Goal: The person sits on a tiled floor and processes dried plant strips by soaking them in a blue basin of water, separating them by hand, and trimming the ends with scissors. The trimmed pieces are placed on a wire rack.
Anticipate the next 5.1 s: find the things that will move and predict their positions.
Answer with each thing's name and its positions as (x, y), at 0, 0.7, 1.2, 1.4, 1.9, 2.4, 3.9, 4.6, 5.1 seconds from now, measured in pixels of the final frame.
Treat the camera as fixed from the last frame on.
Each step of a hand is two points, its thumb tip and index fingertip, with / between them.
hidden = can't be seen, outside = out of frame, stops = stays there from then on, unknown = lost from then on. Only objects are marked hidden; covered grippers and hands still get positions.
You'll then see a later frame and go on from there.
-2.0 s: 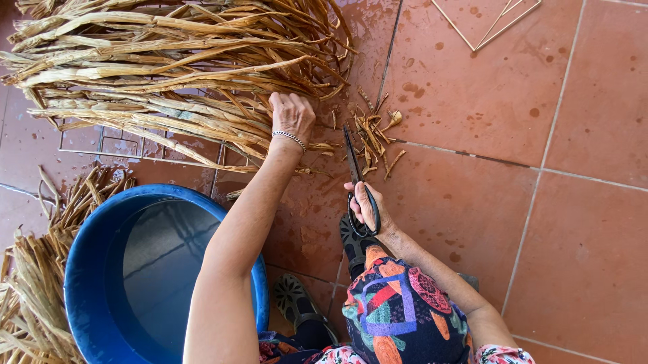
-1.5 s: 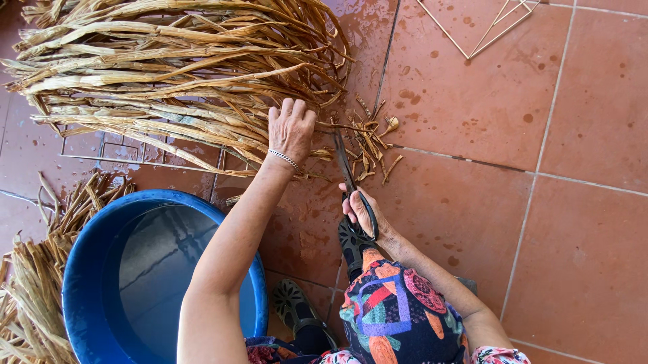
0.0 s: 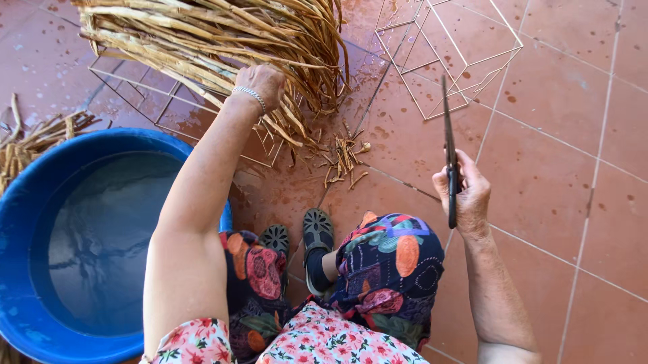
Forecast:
black metal scissors: (451, 157) (412, 105) (359, 154) (348, 138) (351, 140) (345, 150) (338, 153) (334, 132) (336, 140)
left hand: (281, 91)/(277, 92) (288, 86)/(289, 82) (306, 83)/(301, 81) (307, 87)/(303, 86) (303, 103)/(293, 102) (285, 86)/(290, 75) (293, 82)/(303, 70) (300, 84)/(301, 77) (303, 90)/(305, 85)
right hand: (434, 171)/(453, 148) (410, 114)/(405, 121) (358, 158)/(355, 153) (345, 144)/(341, 139) (347, 147)/(342, 148) (341, 160)/(338, 153) (337, 163)/(332, 158) (337, 131)/(323, 138) (335, 142)/(326, 148)

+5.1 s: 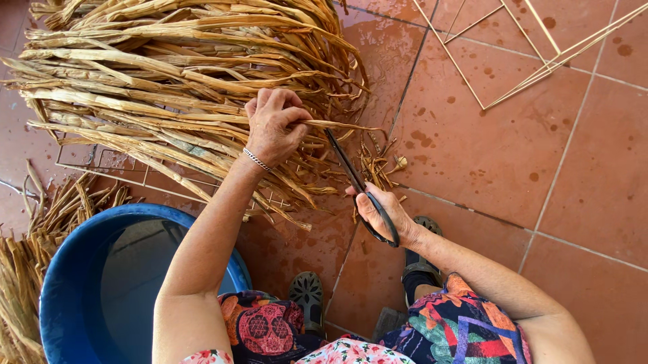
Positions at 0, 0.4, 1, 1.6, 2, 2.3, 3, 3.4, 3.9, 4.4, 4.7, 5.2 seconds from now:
black metal scissors: (358, 185) (366, 194) (392, 174) (370, 184) (384, 186) (405, 178) (417, 177) (385, 175) (368, 168) (356, 160) (370, 164) (376, 162)
left hand: (306, 127)/(308, 122) (300, 119)/(305, 112) (294, 128)/(301, 121) (290, 131)/(296, 123) (288, 146)/(290, 144) (285, 148)/(286, 148) (299, 157)/(286, 154) (310, 102)/(304, 95) (308, 101)/(302, 100) (306, 113)/(300, 113) (308, 80)/(302, 74) (314, 75)/(309, 72)
right hand: (357, 196)/(348, 191) (373, 214)/(358, 192) (405, 177)/(378, 182) (392, 178)/(355, 196) (396, 181)/(370, 197) (403, 185)/(389, 178) (415, 182)/(403, 186) (383, 186)/(375, 177) (364, 184)/(362, 164) (353, 170)/(350, 172) (366, 175)/(365, 178) (376, 176)/(367, 159)

